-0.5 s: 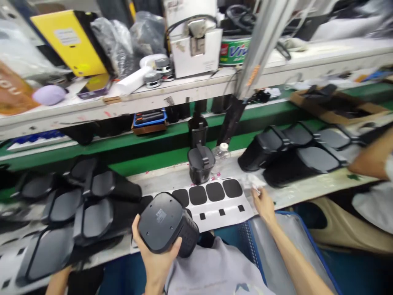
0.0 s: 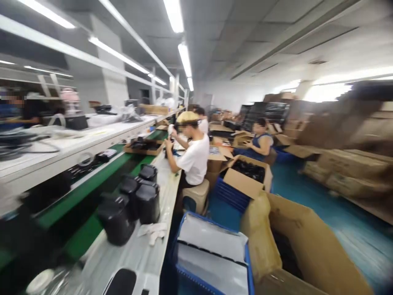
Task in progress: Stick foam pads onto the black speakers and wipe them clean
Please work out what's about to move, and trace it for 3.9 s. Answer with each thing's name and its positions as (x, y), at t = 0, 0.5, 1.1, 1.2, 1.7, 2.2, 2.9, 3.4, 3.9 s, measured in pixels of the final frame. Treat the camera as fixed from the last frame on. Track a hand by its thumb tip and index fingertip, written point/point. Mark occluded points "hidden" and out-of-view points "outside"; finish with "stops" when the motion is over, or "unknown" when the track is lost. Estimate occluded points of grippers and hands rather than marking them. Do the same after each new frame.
black foam pad with square hole: (122, 284) (122, 284) (122, 284) (122, 284) (122, 284) (122, 290) (124, 289) (135, 233) outside
right hand: outside outside outside outside (120, 286)/outside (124, 279)/(125, 284) (129, 273)/(130, 280) (142, 234)/(142, 235) (100, 293)/(97, 270)

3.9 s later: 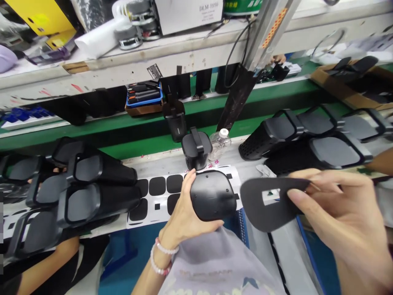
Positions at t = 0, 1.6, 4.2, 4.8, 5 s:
black foam pad with square hole: (272, 202) hidden (206, 197) (214, 194) (212, 195)
left hand: (218, 222)/(194, 172) (226, 238)/(198, 174) (221, 224)/(191, 170) stops

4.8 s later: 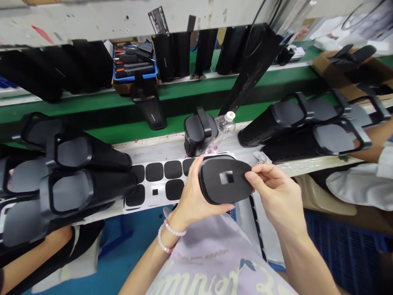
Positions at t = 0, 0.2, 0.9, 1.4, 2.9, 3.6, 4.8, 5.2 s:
left hand: (232, 209)/(201, 155) (233, 209)/(202, 155) (234, 210)/(202, 154) (233, 208)/(203, 153) (234, 209)/(203, 154) (233, 209)/(203, 154) (234, 212)/(207, 157) (227, 202)/(207, 160)
right hand: (246, 172)/(251, 173) (244, 172)/(248, 173) (246, 174)/(251, 173) (243, 173)/(248, 173) (242, 174)/(247, 173) (240, 173)/(246, 172) (238, 173)/(242, 174) (238, 171)/(240, 173)

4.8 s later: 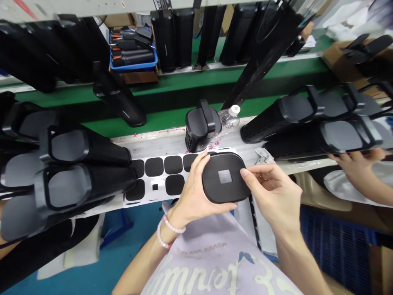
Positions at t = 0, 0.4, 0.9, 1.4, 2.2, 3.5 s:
black speaker with handle: (225, 178) (225, 177) (226, 174) (222, 171) (233, 179) (203, 196)
black foam pad with square hole: (225, 177) (225, 176) (224, 173) (223, 169) (235, 177) hidden
left hand: (237, 210)/(210, 154) (230, 200)/(210, 156) (225, 190)/(211, 154) (208, 179)/(206, 150) (245, 203)/(237, 153) (126, 181)/(147, 167)
right hand: (243, 170)/(247, 172) (243, 169)/(245, 170) (243, 161)/(255, 153) (234, 163)/(227, 142) (244, 164)/(232, 153) (290, 186)/(266, 205)

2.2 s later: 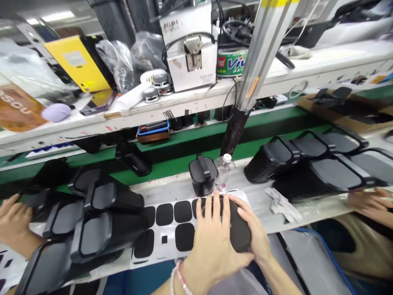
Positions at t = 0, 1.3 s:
black speaker with handle: (232, 223) (204, 242)
left hand: (249, 252)/(230, 197) (140, 226)/(157, 213)
right hand: (237, 207)/(227, 197) (271, 226)/(265, 251)

